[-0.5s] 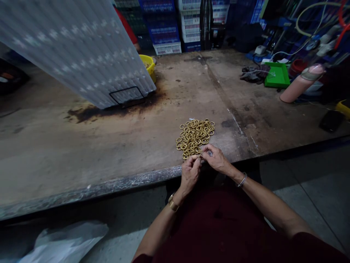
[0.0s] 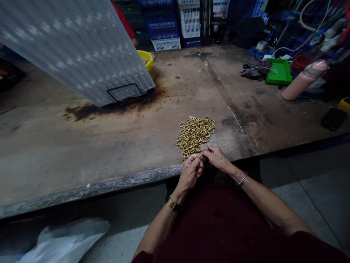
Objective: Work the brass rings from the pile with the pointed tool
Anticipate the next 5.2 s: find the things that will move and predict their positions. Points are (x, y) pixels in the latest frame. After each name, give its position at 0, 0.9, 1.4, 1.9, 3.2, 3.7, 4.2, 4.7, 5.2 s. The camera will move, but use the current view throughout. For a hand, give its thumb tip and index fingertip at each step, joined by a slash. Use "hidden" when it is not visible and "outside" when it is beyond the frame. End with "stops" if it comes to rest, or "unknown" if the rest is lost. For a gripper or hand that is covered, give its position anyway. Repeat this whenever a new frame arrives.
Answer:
small dark pointed tool: (209, 150) (210, 141) (208, 137) (217, 141) (207, 151) (205, 155) (212, 145) (210, 148) (209, 151)
small bunch of brass rings: (200, 159) (199, 168) (195, 171) (197, 160) (197, 161) stops
brass ring: hidden hidden hidden (209, 145) (200, 152) (201, 153) (204, 155) (200, 154) (200, 154)
right hand: (204, 151)/(205, 157) (209, 144)/(209, 141) (207, 139)/(207, 136) (211, 142)/(211, 144) (201, 149)/(203, 155) (206, 158)/(203, 157) (209, 148)/(208, 148) (201, 150)/(205, 155) (201, 152)/(202, 155)

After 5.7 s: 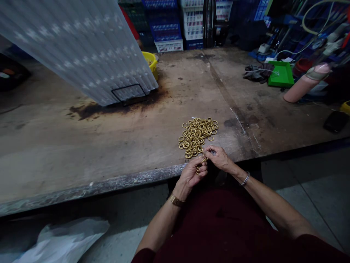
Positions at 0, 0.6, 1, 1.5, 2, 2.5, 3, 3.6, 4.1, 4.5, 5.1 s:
small dark pointed tool: (212, 152) (209, 159) (213, 147) (212, 137) (217, 147) (214, 150) (212, 150) (208, 157) (209, 155) (207, 159) (211, 156)
brass ring: (211, 138) (211, 138) (211, 138) (210, 144) (209, 151) (205, 156) (204, 155) (203, 155) (204, 155) (203, 157) (198, 157)
right hand: (204, 152)/(204, 155) (211, 162)/(207, 162) (214, 150)/(211, 148) (210, 139)/(211, 136) (210, 148)/(212, 149) (205, 154)/(208, 156) (203, 153)/(208, 158) (209, 161)/(206, 161) (210, 158)/(206, 157) (210, 162)/(204, 160) (212, 159)/(208, 157)

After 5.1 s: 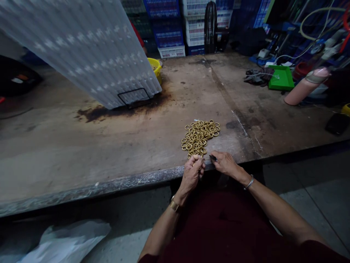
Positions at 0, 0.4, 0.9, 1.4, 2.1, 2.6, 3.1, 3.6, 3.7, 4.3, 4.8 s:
small dark pointed tool: (213, 158) (222, 154) (216, 156) (216, 157) (221, 153) (213, 158) (223, 151) (270, 151) (273, 158) (283, 163) (279, 171)
right hand: (214, 160)/(210, 159) (219, 154)/(217, 152) (208, 155)/(205, 156) (208, 157)/(205, 157) (213, 153)/(211, 154) (204, 159)/(206, 165) (214, 152)/(216, 159) (260, 149)/(260, 154) (266, 154)/(267, 159) (276, 159)/(272, 164) (265, 174)/(264, 175)

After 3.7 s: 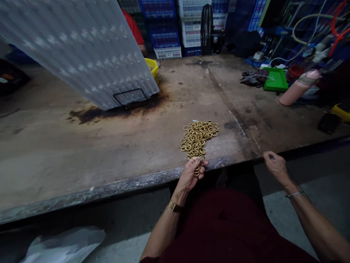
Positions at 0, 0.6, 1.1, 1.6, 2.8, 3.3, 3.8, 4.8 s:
small dark pointed tool: (271, 157) (280, 162) (277, 170) (274, 177) (220, 137) (220, 144) (218, 146) (214, 159)
brass ring: hidden hidden hidden hidden (215, 143) (211, 153) (209, 154) (209, 158)
left hand: (203, 159)/(202, 161) (204, 162)/(202, 162) (198, 157)/(198, 160) (197, 157)/(197, 159) (206, 159)/(203, 157) (209, 157)/(208, 151) (211, 158)/(211, 156) (209, 158)/(207, 161)
right hand: (265, 153)/(265, 159) (274, 158)/(271, 163) (264, 173)/(262, 174) (270, 177)/(268, 171) (217, 139)/(216, 138) (212, 150)/(211, 150) (210, 150)/(211, 152) (212, 161)/(212, 164)

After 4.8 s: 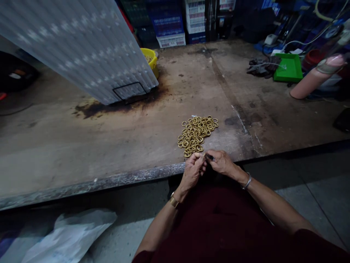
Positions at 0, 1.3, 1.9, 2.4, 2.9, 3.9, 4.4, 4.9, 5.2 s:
small dark pointed tool: (211, 157) (205, 149) (215, 144) (214, 148) (214, 148) (216, 147) (213, 149) (212, 152) (211, 153)
brass ring: hidden hidden (207, 151) (206, 154) (206, 156) (206, 156) (204, 155) (203, 157) (204, 158)
left hand: (204, 156)/(203, 159) (196, 162)/(197, 158) (206, 156)/(205, 152) (207, 156)/(208, 155) (208, 156)/(206, 158) (206, 159)/(204, 160) (203, 157)/(198, 158) (205, 157)/(201, 157) (206, 158)/(202, 157)
right hand: (209, 159)/(208, 162) (204, 151)/(204, 147) (209, 150)/(210, 151) (206, 152)/(209, 155) (207, 150)/(210, 155) (210, 149)/(210, 152) (205, 153)/(206, 156) (205, 154)/(203, 154) (205, 154)/(205, 157)

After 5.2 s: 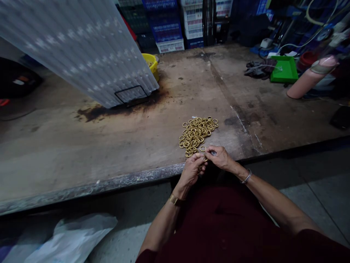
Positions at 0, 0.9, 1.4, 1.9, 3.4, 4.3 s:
right hand: (205, 154)/(206, 157) (205, 153)/(204, 155) (203, 153)/(203, 155) (203, 153)/(200, 153) (207, 150)/(208, 154) (213, 162)/(205, 160)

